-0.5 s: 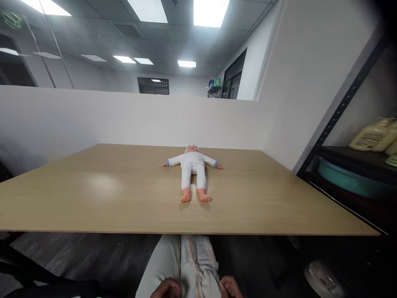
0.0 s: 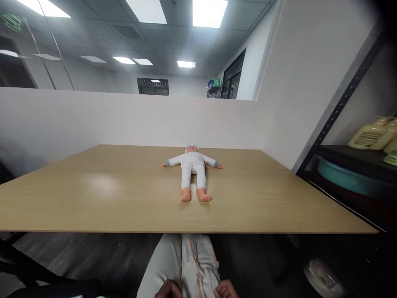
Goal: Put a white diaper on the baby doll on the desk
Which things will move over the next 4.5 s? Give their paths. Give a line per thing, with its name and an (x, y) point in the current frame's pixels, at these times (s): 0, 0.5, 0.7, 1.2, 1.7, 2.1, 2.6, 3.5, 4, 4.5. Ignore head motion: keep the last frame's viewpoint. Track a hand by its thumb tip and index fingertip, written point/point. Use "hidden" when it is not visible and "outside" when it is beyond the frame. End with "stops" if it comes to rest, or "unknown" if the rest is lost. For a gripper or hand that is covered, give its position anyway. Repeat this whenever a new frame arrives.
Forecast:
white diaper: (200, 272) (200, 272) (200, 272) (200, 272) (205, 283) (212, 264) (203, 253) (198, 231) (200, 236) (199, 230)

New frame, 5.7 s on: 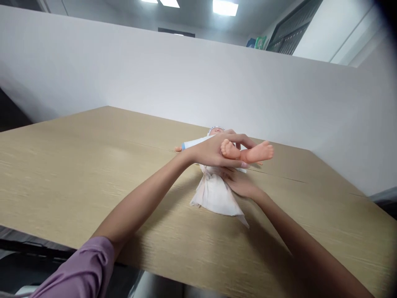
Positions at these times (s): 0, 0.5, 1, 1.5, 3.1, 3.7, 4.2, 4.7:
baby doll in white outfit: (217, 149) (225, 158) (220, 158) (220, 158) (218, 173) stops
white diaper: (217, 189) (218, 190) (218, 190) (218, 190) (218, 181) (218, 184) stops
left hand: (249, 168)/(259, 154) (241, 192)/(251, 173) (196, 206)/(211, 192) (196, 193)/(210, 193) (214, 159)/(209, 164) (247, 175)/(242, 170) (243, 184)/(238, 173) (239, 184)/(237, 170)
right hand: (223, 176)/(217, 170) (232, 183)/(233, 168) (249, 203)/(234, 198) (251, 199)/(237, 197) (238, 168)/(233, 170) (247, 189)/(251, 190) (255, 181)/(257, 192) (233, 170)/(235, 174)

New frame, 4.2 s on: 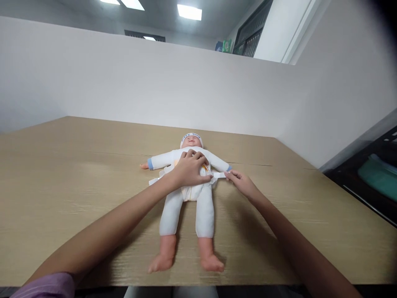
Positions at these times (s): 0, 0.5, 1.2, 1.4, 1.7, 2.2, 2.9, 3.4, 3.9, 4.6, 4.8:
left hand: (212, 177)/(208, 167) (208, 177)/(207, 165) (173, 167)/(172, 162) (164, 175)/(162, 172) (162, 179)/(154, 181) (171, 158)/(161, 169) (180, 165)/(177, 165) (180, 214)/(179, 212) (188, 198)/(176, 200) (187, 198)/(179, 199) (186, 196)/(178, 192)
right hand: (223, 172)/(228, 181) (202, 165)/(206, 169) (208, 180)/(202, 165) (205, 172)/(201, 165) (174, 168)/(177, 166) (170, 172)/(175, 160) (186, 162)/(184, 155) (198, 213)/(194, 214) (195, 203)/(202, 207) (192, 208)/(195, 203) (195, 202)/(199, 196)

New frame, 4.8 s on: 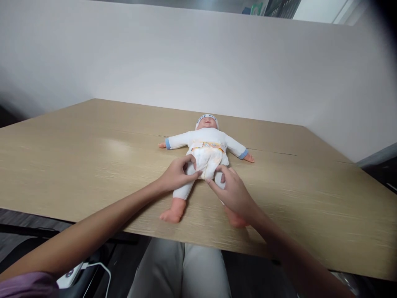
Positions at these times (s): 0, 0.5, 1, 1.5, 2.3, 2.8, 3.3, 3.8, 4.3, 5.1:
baby doll in white outfit: (207, 151) (207, 153) (207, 153) (207, 153) (207, 153) (207, 153) (207, 153) (207, 153) (202, 154) (212, 159)
white diaper: (207, 161) (207, 162) (206, 163) (206, 163) (207, 163) (206, 163) (205, 163) (204, 163) (204, 163) (217, 173)
left hand: (202, 173)/(194, 169) (203, 171)/(193, 163) (202, 168)/(201, 165) (201, 168)/(200, 166) (199, 164)/(199, 166) (198, 161)/(198, 165) (196, 160)/(195, 166) (195, 161)/(190, 167) (176, 146)/(177, 154) (187, 154)/(177, 150)
right hand: (209, 179)/(214, 174) (215, 174)/(219, 173) (213, 173)/(217, 173) (213, 173)/(216, 175) (214, 170)/(215, 175) (214, 170)/(219, 177) (215, 170)/(219, 175) (233, 159)/(231, 173) (230, 159)/(239, 144) (229, 155)/(230, 152)

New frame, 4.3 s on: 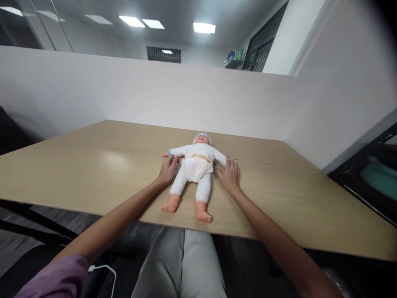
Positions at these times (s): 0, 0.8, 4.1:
baby doll in white outfit: (198, 162) (206, 167) outside
white diaper: (197, 168) (209, 175) outside
left hand: (179, 156)/(179, 162) (187, 163)/(179, 160) unknown
right hand: (220, 166)/(226, 155) (219, 164)/(220, 162) outside

